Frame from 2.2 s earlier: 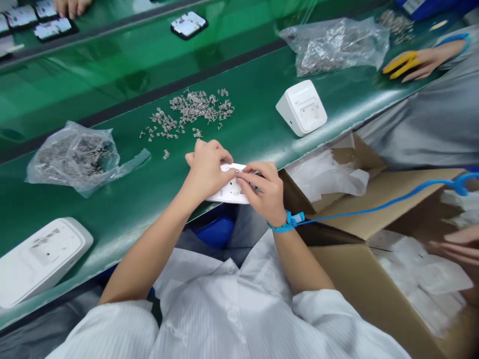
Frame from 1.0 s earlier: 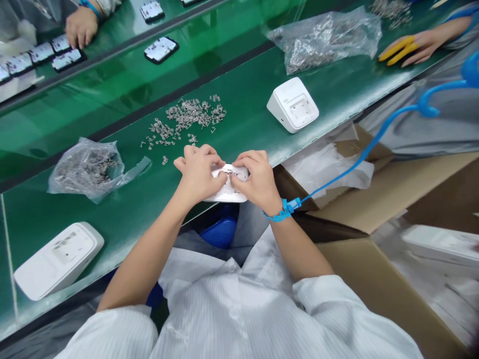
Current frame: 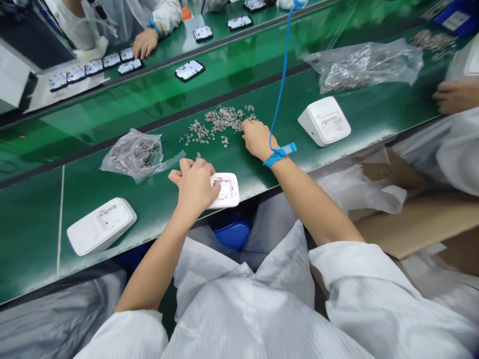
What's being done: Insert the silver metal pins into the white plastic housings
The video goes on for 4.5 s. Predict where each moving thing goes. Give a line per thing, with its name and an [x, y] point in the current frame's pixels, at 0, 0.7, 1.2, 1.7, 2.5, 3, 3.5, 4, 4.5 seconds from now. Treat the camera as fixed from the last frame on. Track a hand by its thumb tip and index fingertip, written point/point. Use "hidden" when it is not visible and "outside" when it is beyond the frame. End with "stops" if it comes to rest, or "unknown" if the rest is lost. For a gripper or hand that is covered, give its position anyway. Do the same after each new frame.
silver metal pin: hidden [226, 172] [223, 183] [223, 183] [224, 183] [223, 184] [225, 182] hidden hidden
right hand: [246, 135]/[240, 134] [232, 172]/[226, 176] [231, 184]/[227, 187] [229, 183]/[227, 184] [231, 188]/[225, 188] [230, 188]/[225, 189] [230, 183]/[227, 183] [229, 184]/[225, 182] [232, 179]/[227, 183]

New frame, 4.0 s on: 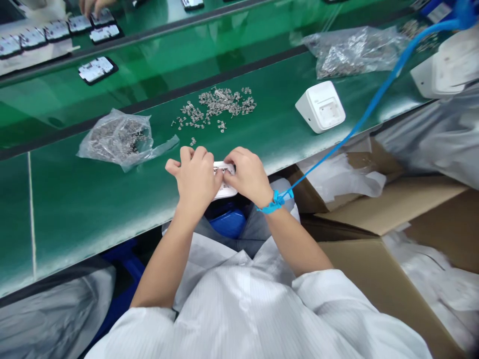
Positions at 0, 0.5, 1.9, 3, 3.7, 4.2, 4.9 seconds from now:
white plastic housing: [220, 181] [218, 179] [74, 183] [69, 189] stops
white plastic housing: [320, 107] [320, 107] [249, 153] [214, 170] [207, 170] stops
left hand: [216, 169]/[215, 170] [213, 164]/[213, 170] [125, 152]/[125, 154] [236, 189]/[231, 177] [206, 123]/[205, 122] [202, 125]/[207, 119] [196, 134]/[200, 137]
right hand: [228, 171]/[224, 169] [230, 165]/[225, 169] [248, 172]/[249, 165] [199, 136]/[196, 135] [199, 125]/[200, 118] [207, 126]/[205, 110] [227, 136]/[220, 137]

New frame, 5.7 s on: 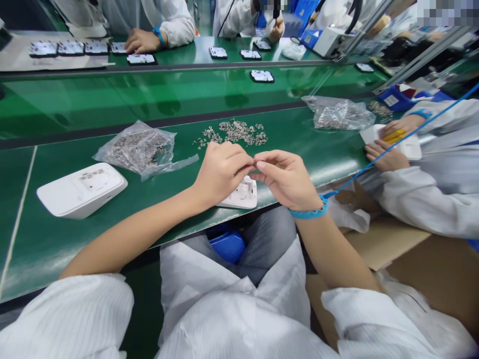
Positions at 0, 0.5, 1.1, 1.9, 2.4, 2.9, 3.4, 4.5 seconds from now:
left hand: [253, 162]/[250, 167] [232, 173]/[238, 174] [235, 177]/[238, 175] [235, 177]/[239, 175] [238, 183]/[239, 181] stops
right hand: [255, 165]/[255, 162] [242, 182]/[240, 183] [244, 185]/[242, 184] [246, 184]/[243, 178] [244, 171]/[243, 168] [235, 145]/[235, 146] [253, 177]/[252, 179] [257, 191]/[248, 189]

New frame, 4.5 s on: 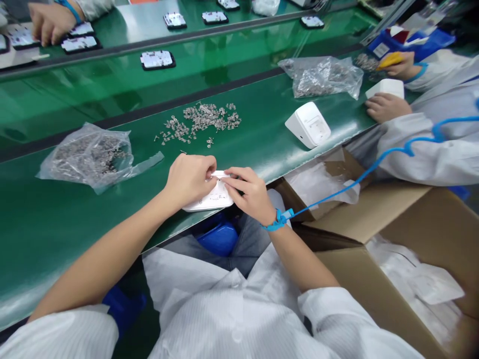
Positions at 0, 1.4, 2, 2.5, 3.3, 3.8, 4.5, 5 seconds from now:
white plastic housing: [210, 192] [199, 196] [196, 192] [88, 241] [10, 270] [10, 270] [10, 270] hidden
white plastic housing: [308, 125] [308, 125] [308, 125] [308, 124] [214, 179] [217, 182] [214, 176] [213, 175]
silver metal pin: hidden hidden hidden hidden hidden [204, 128] [220, 166] [222, 166]
left hand: [210, 177]/[210, 176] [207, 180]/[207, 180] [206, 184]/[204, 185] [98, 224]/[99, 221] [240, 203]/[222, 191] [235, 207]/[226, 190] [242, 201]/[229, 183] [242, 201]/[227, 179]
right hand: [228, 185]/[219, 183] [216, 179]/[213, 177] [219, 183]/[216, 182] [293, 133]/[306, 125] [210, 138]/[210, 144] [206, 126]/[204, 130] [224, 165]/[222, 168] [226, 166]/[225, 167]

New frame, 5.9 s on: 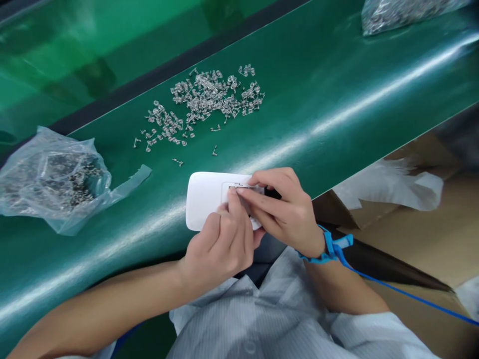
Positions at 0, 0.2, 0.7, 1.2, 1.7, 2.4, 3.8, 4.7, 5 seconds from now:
white plastic housing: [224, 202] [223, 202] [222, 204] [219, 206] [209, 214] [175, 241] [197, 234] [213, 211] [218, 202]
left hand: [263, 233]/[253, 201] [264, 231]/[246, 201] [263, 231]/[244, 201] [264, 232]/[243, 200] [261, 233]/[242, 207] [258, 234]/[239, 209] [253, 228]/[242, 207] [253, 221]/[244, 203] [252, 220]/[246, 203]
right hand: [251, 200]/[234, 195] [250, 201]/[234, 195] [248, 204]/[236, 197] [244, 205]/[232, 200] [241, 189]/[238, 182] [210, 149]/[205, 156] [246, 187]/[242, 192] [253, 200]/[238, 195] [254, 200]/[238, 192]

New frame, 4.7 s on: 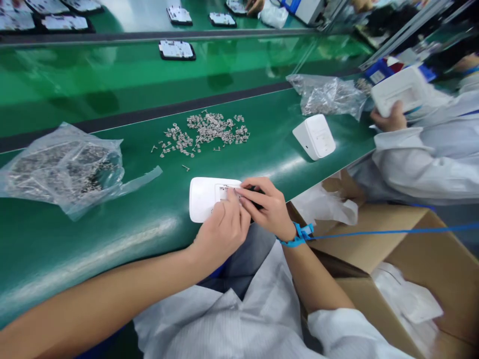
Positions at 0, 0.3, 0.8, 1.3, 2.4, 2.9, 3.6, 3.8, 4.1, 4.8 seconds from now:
white plastic housing: [219, 200] [215, 204] [212, 208] [216, 203] outside outside outside outside hidden hidden
white plastic housing: [314, 137] [314, 137] [314, 137] [314, 137] [282, 162] [203, 195] [215, 191] stops
right hand: [245, 198]/[235, 193] [245, 199]/[236, 189] [245, 198]/[236, 191] [236, 187]/[238, 187] [261, 171]/[270, 166] [217, 150]/[216, 148] [235, 179]/[234, 179] [238, 181]/[236, 174] [236, 180]/[232, 182] [255, 224]/[253, 217]

